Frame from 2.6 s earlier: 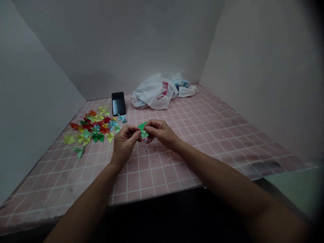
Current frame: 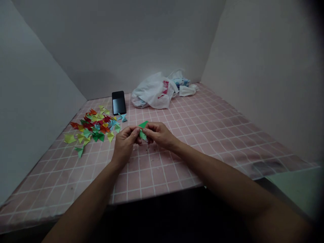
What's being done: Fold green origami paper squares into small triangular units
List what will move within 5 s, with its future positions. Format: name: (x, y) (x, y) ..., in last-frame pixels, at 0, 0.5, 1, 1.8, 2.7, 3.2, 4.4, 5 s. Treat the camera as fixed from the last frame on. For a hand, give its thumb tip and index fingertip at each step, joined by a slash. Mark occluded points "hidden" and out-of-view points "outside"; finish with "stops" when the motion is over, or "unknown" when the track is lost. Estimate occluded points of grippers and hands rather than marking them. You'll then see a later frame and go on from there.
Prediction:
light green origami paper: (142, 134) (143, 134) (145, 136) (145, 140) (145, 137) (143, 131) (142, 129) (141, 129)
left hand: (141, 129)/(141, 131) (144, 131)/(141, 134) (146, 133)/(143, 136) (147, 137)/(144, 140) (146, 133)/(144, 137) (148, 136)/(146, 134) (141, 130)/(139, 130) (140, 130)/(137, 132)
right hand: (141, 130)/(147, 136) (143, 129)/(148, 134) (143, 131)/(148, 137) (140, 133)/(148, 138) (143, 130)/(147, 133) (144, 126)/(148, 130) (144, 126)/(148, 128) (143, 128)/(146, 131)

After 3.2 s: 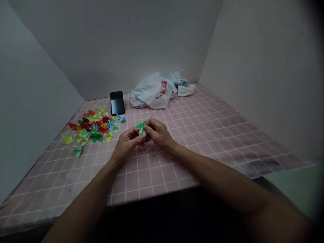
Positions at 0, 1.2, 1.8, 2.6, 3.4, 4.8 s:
left hand: (146, 136)/(145, 134) (140, 131)/(137, 131) (138, 130)/(135, 132) (138, 130)/(136, 132) (140, 132)/(137, 134) (138, 128)/(138, 130)

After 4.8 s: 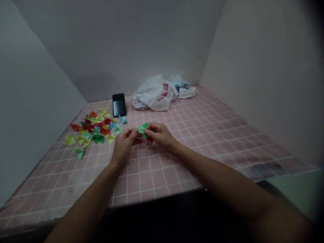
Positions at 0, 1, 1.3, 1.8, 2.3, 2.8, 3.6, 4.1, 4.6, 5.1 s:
left hand: (140, 130)/(139, 132) (142, 134)/(140, 129) (142, 134)/(139, 131) (140, 134)/(138, 133) (139, 134)/(138, 134) (141, 132)/(136, 131) (143, 132)/(141, 127) (144, 132)/(142, 134) stops

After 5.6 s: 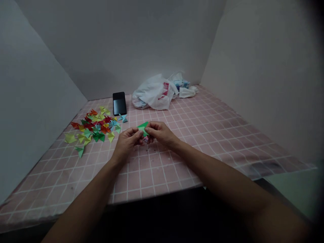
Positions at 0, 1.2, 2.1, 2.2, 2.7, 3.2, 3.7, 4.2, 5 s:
light green origami paper: (143, 131) (142, 130) (143, 129) (143, 129) (140, 129) (139, 131) (143, 134) (147, 157) (164, 212)
left hand: (146, 132)/(143, 134) (147, 133)/(142, 137) (147, 133)/(144, 136) (147, 133)/(144, 136) (145, 133)/(140, 136) (142, 130)/(137, 136) (144, 132)/(140, 136) (147, 160)/(145, 160) (164, 214)/(163, 222)
right hand: (143, 129)/(147, 134) (143, 130)/(147, 134) (144, 128)/(147, 134) (144, 128)/(148, 134) (141, 132)/(145, 136) (140, 135)/(144, 138) (144, 128)/(147, 131) (153, 160)/(156, 158) (173, 211)/(166, 211)

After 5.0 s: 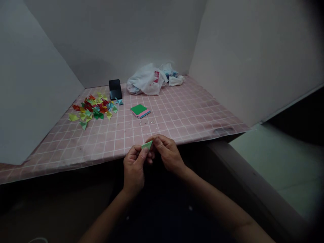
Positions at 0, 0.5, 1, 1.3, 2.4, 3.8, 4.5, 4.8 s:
light green origami paper: (147, 145) (149, 146) (147, 146) (145, 155) (145, 151) (151, 156) stops
left hand: (148, 147)/(148, 153) (151, 148)/(150, 155) (147, 147)/(147, 155) (144, 148)/(144, 155) (148, 152)/(146, 150) (145, 158)/(145, 159) stops
right hand: (151, 138)/(149, 146) (151, 141)/(151, 149) (147, 147)/(151, 152) (145, 153)/(149, 158) (148, 151)/(150, 157) (151, 157)/(151, 158) stops

